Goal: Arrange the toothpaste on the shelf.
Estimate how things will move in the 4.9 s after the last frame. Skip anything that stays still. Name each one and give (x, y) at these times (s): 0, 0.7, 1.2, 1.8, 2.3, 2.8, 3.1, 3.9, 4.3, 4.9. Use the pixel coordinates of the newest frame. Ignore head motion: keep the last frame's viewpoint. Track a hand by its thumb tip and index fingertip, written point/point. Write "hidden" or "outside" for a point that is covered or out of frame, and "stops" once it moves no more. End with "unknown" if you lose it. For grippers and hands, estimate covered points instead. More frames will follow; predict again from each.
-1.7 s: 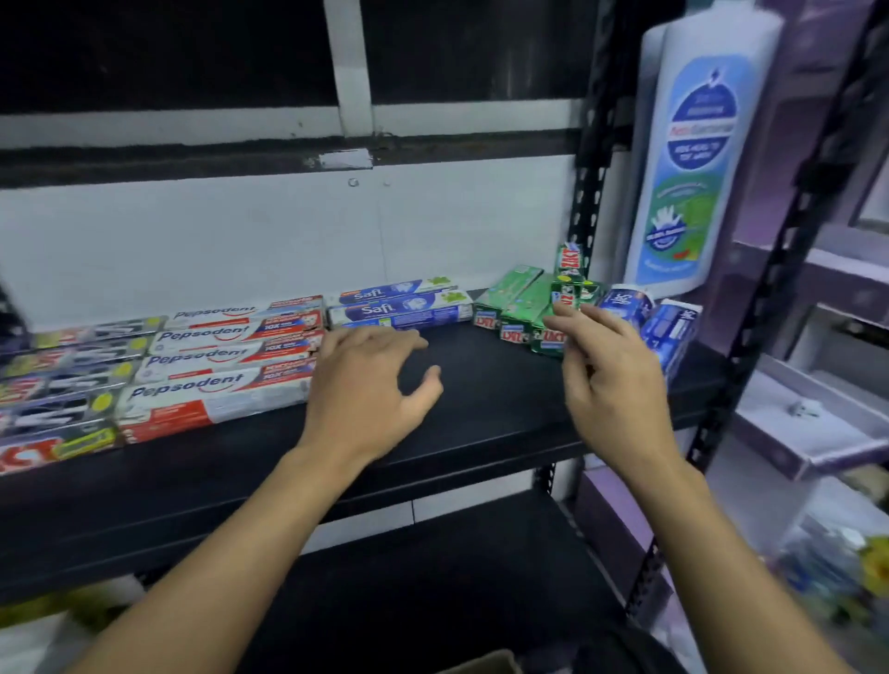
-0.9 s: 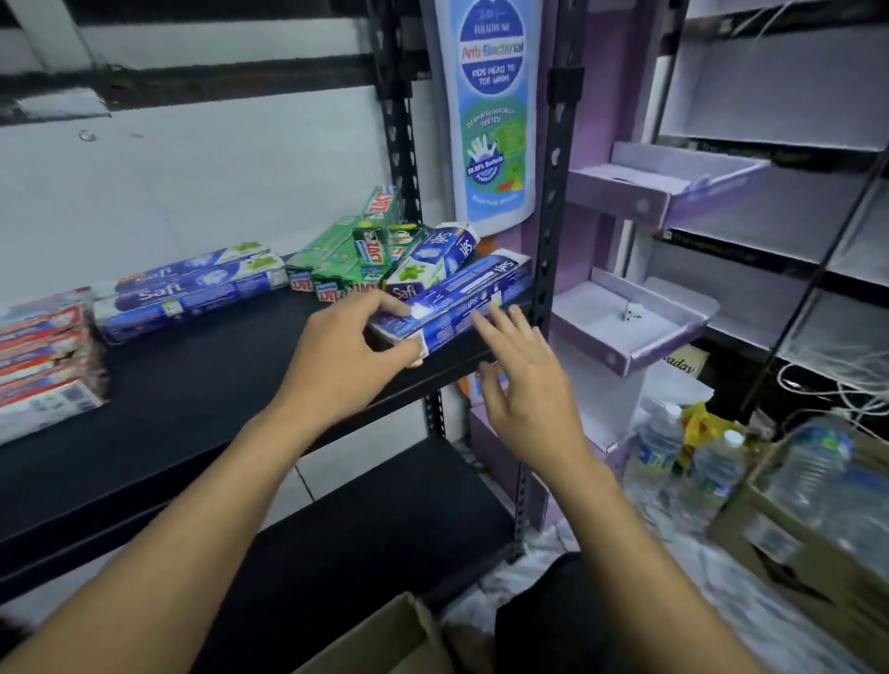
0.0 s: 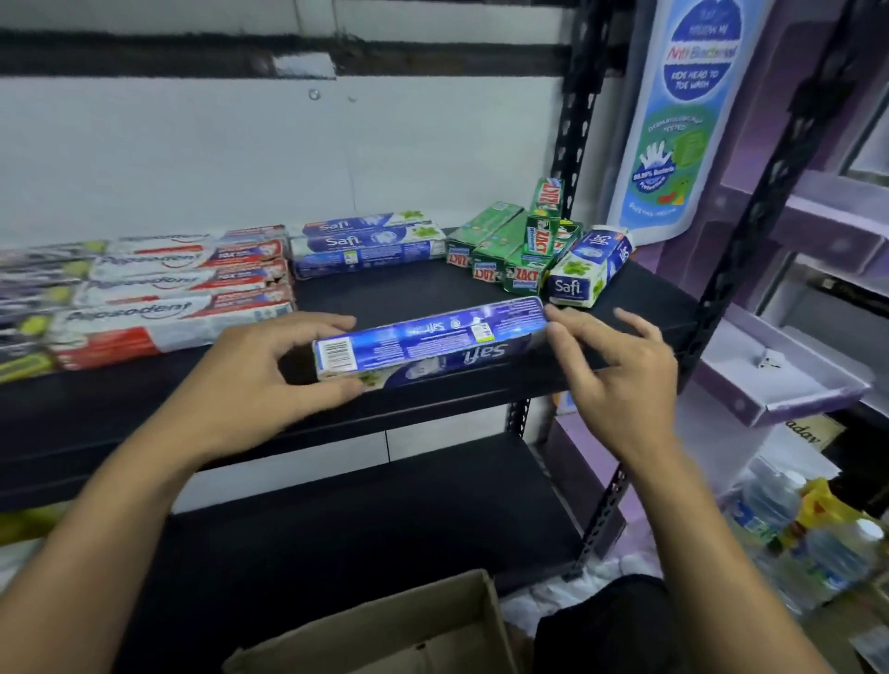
blue Safi toothpaste box: (431, 343) (411, 327) (396, 333) (456, 330) (464, 308) (450, 296) (446, 295) (438, 292) (432, 294) (423, 292)
blue Safi toothpaste box: (590, 264) (590, 264) (590, 264) (590, 264) (593, 255) (620, 274) (607, 234) (599, 249) (593, 259) (593, 259)
green Zact toothpaste box: (532, 264) (532, 264) (532, 264) (532, 264) (532, 264) (532, 264) (532, 264) (546, 274) (554, 272) (566, 269)
green Zact toothpaste box: (543, 217) (543, 217) (543, 217) (543, 217) (543, 217) (543, 217) (543, 217) (539, 202) (544, 198) (548, 206)
left hand: (361, 391)/(365, 337) (347, 363)/(344, 322) (353, 354)/(333, 346) (432, 340)/(443, 317) (428, 315)/(431, 279) (422, 311)/(417, 286) (423, 312)/(417, 283) (420, 307)/(418, 272) (422, 308)/(414, 276) (421, 307)/(409, 278)
right hand: (556, 326)/(553, 306) (514, 323)/(522, 299) (424, 339)/(451, 311) (470, 386)/(500, 325) (549, 289)/(559, 246) (643, 318)/(621, 288) (549, 271)/(574, 226) (569, 249)/(508, 199) (507, 253)/(480, 245) (442, 247)/(430, 238)

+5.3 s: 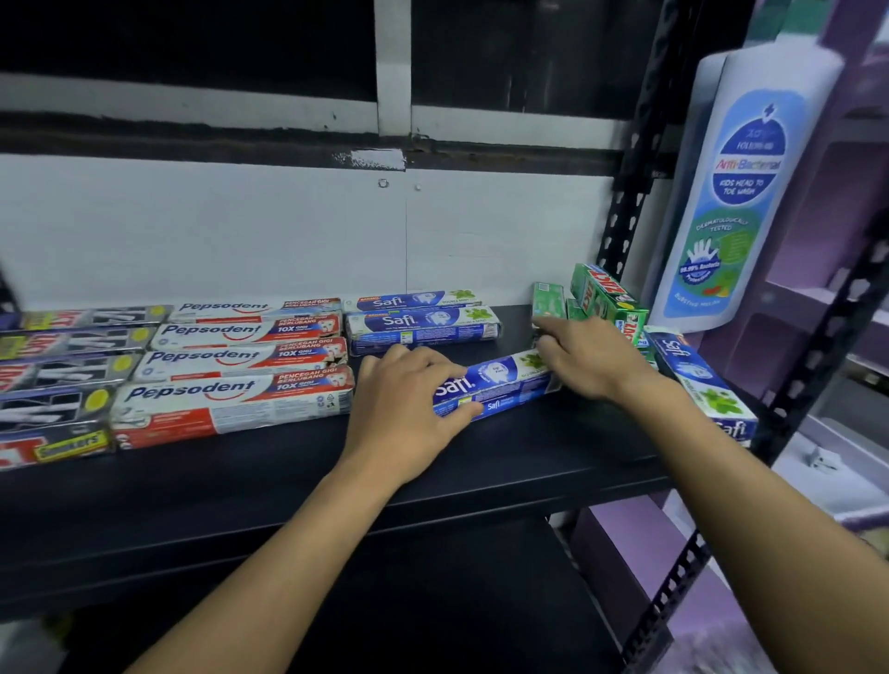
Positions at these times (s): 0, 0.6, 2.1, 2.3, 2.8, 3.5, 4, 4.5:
blue Safi toothpaste box: (489, 385) (451, 373) (437, 353) stops
blue Safi toothpaste box: (699, 385) (699, 385) (699, 385) (699, 385) (742, 394) (749, 373) (544, 420) (506, 412)
left hand: (483, 398)/(467, 363) (347, 377)/(330, 345) (343, 402)/(329, 365) (414, 404)/(402, 361) (536, 442)/(521, 398) (530, 408)/(498, 341) (476, 429)/(477, 385) (442, 431)/(427, 384)
right hand: (542, 336)/(535, 322) (477, 384)/(476, 353) (499, 373)/(502, 333) (622, 381)/(627, 346) (725, 416)/(759, 385) (749, 414)/(776, 373) (587, 428)/(591, 390) (545, 412)/(554, 365)

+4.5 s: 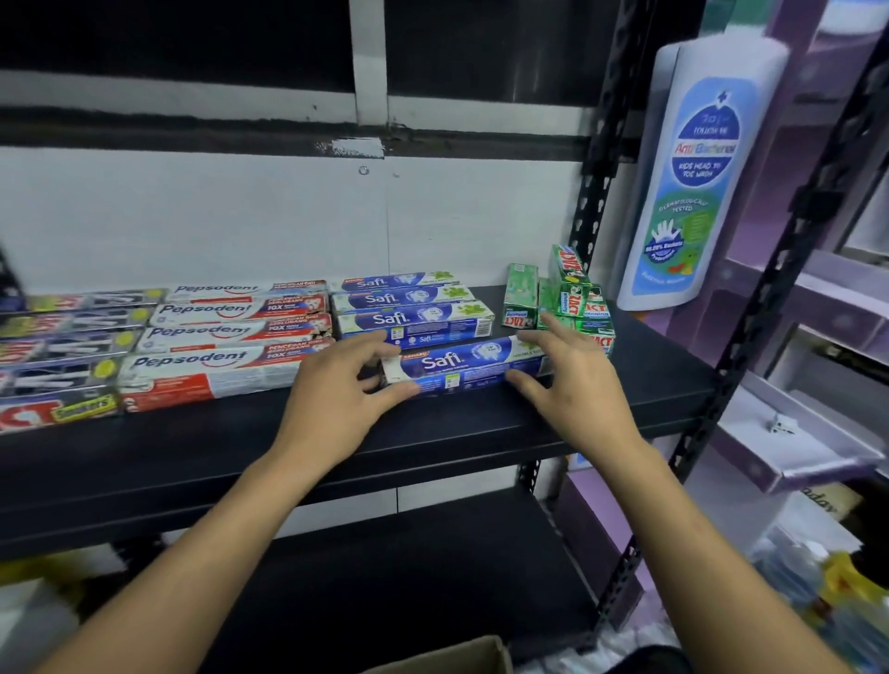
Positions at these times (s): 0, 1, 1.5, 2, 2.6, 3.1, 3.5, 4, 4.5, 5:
blue Safi toothpaste box: (464, 364) (410, 347) stops
left hand: (415, 389)/(402, 351) (302, 363)/(287, 351) (303, 365)/(294, 356) (293, 341)/(285, 336) (272, 343)/(270, 325) (274, 327)/(270, 320) (274, 314)/(272, 295) (270, 308)/(272, 299) (272, 316)/(274, 300) (263, 284)/(263, 274)
right hand: (509, 374)/(518, 333) (437, 363)/(455, 313) (433, 361)/(456, 318) (429, 356)/(456, 316) stops

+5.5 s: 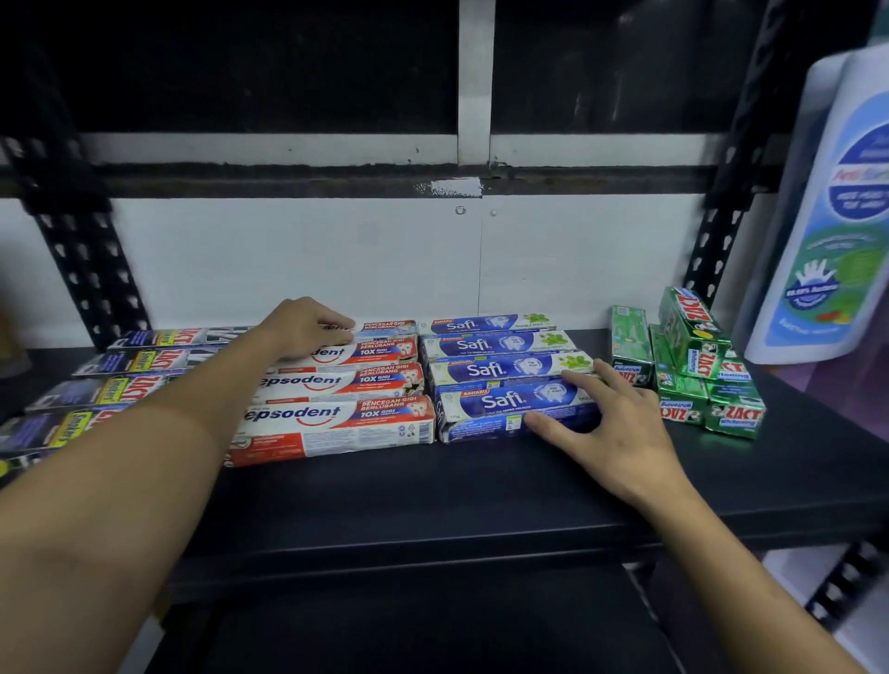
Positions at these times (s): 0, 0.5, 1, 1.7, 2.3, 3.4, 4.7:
blue Safi toothpaste box: (514, 406) (516, 406) (534, 397) (535, 402) (521, 407) stops
green Zact toothpaste box: (674, 381) (674, 381) (674, 381) (674, 381) (674, 381) (723, 414) (725, 419)
green Zact toothpaste box: (729, 404) (729, 404) (729, 404) (729, 404) (729, 404) (780, 425) (784, 436)
green Zact toothpaste box: (692, 331) (692, 331) (692, 331) (783, 356) (871, 437) (863, 408) (863, 408)
left hand: (351, 333)/(351, 323) (351, 325)/(351, 314) (542, 417)/(535, 382) (538, 423)/(550, 386) (634, 432)/(613, 373) (619, 416)/(604, 372) (610, 415)/(596, 390)
right hand: (530, 420)/(561, 372) (530, 419)/(563, 370) (631, 376)/(637, 357) (775, 382)/(802, 344) (857, 481)/outside (692, 411)/(704, 392) (662, 314)/(644, 318)

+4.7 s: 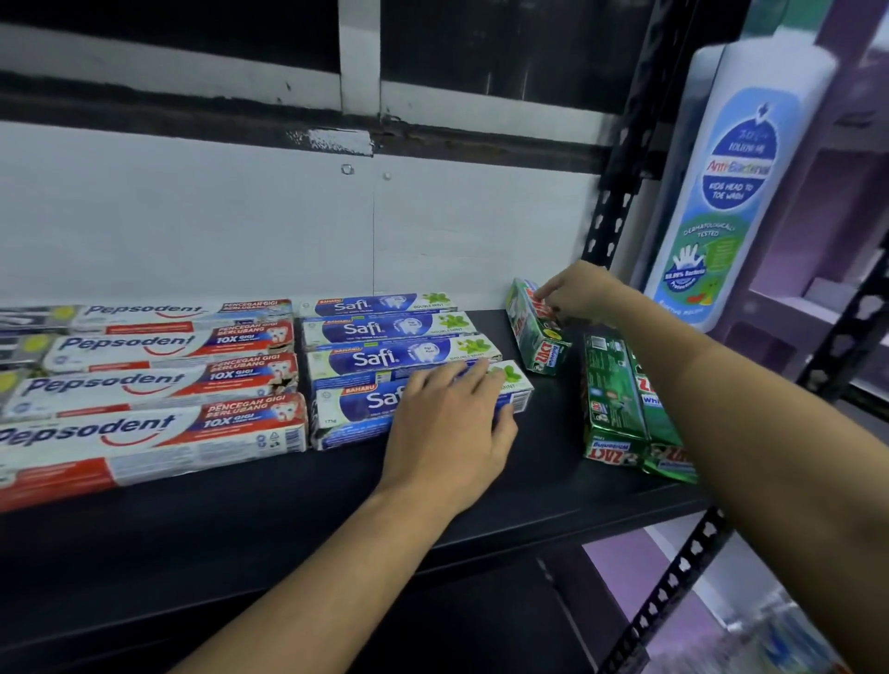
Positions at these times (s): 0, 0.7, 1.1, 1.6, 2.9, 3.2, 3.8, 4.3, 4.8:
green Zact toothpaste box: (535, 327) (552, 331) (532, 339) (522, 332) (512, 307) (515, 307) (532, 308) stops
green Zact toothpaste box: (611, 397) (611, 397) (611, 397) (611, 397) (611, 397) (611, 397) (623, 403) (591, 375) (586, 361)
left hand: (507, 405)/(493, 377) (508, 407)/(492, 378) (511, 402)/(497, 365) (513, 402)/(501, 361) (499, 399)/(498, 369) (497, 398)/(496, 370) (494, 396)/(493, 366) (497, 392)/(498, 358) (497, 394)/(497, 359)
right hand: (559, 295)/(543, 299) (556, 312)/(571, 313) (526, 317)/(557, 327) (526, 339)/(522, 312) (498, 306)/(499, 298) (499, 307)/(500, 289) (591, 388)/(575, 351) (559, 361)/(565, 345) (579, 374)/(560, 338)

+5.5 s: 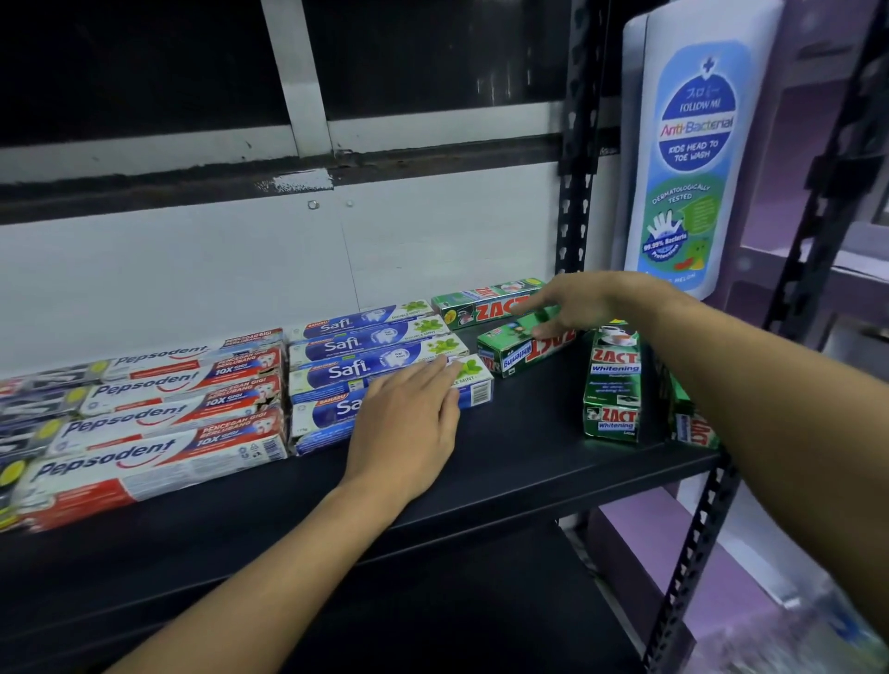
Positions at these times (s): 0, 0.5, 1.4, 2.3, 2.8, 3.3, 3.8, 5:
green Zact toothpaste box: (529, 339) (526, 332) (545, 350) (515, 332) (500, 319) (499, 318) (501, 319) (507, 320)
green Zact toothpaste box: (614, 381) (614, 381) (614, 381) (614, 381) (614, 381) (614, 381) (614, 381) (569, 371)
right hand: (531, 333)/(510, 309) (544, 346)/(529, 314) (560, 340)/(541, 334) (513, 336)/(523, 309) (499, 322)/(510, 301) (496, 321)/(507, 301) (514, 321)/(515, 297) (562, 383)/(560, 351)

